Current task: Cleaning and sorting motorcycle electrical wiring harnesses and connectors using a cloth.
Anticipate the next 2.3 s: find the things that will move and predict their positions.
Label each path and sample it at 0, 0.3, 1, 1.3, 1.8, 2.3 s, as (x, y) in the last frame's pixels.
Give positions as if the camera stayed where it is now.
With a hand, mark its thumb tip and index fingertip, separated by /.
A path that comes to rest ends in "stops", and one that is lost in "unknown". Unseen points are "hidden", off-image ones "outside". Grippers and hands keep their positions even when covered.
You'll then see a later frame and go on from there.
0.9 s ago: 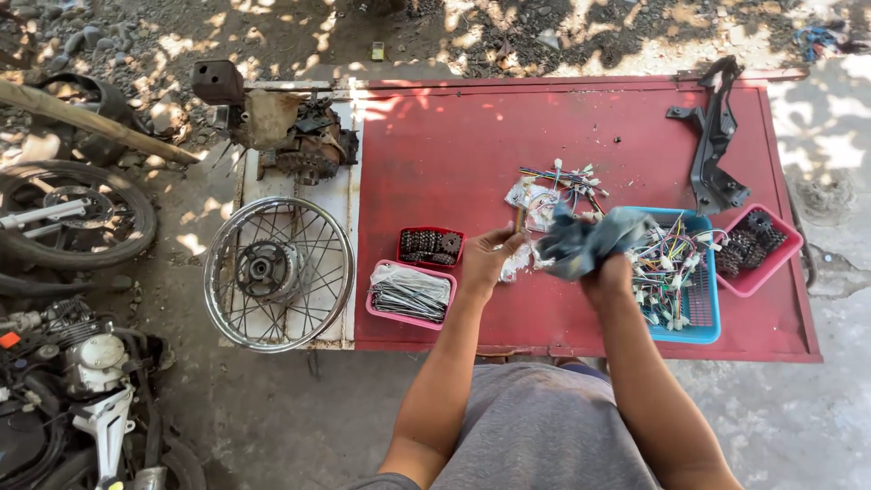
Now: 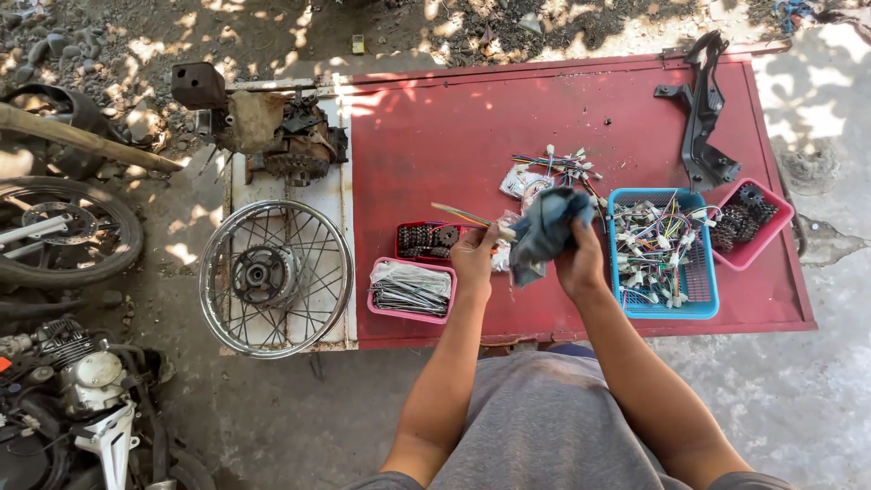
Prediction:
blue-grey cloth: (544, 231) (534, 229) (655, 220) (681, 214) (796, 218) (767, 220)
small multicolored wiring harness: (474, 220) (501, 220) (575, 217) (642, 197) (740, 210) (682, 227)
left hand: (496, 226)/(499, 226) (528, 238)/(530, 235) (577, 235)/(589, 241) (644, 227)/(655, 223) (714, 218)/(705, 221) (667, 240)/(660, 240)
right hand: (573, 217)/(558, 207) (537, 237)/(534, 234) (689, 215)/(674, 201) (657, 232)/(686, 211) (785, 208)/(801, 210) (772, 213)/(783, 212)

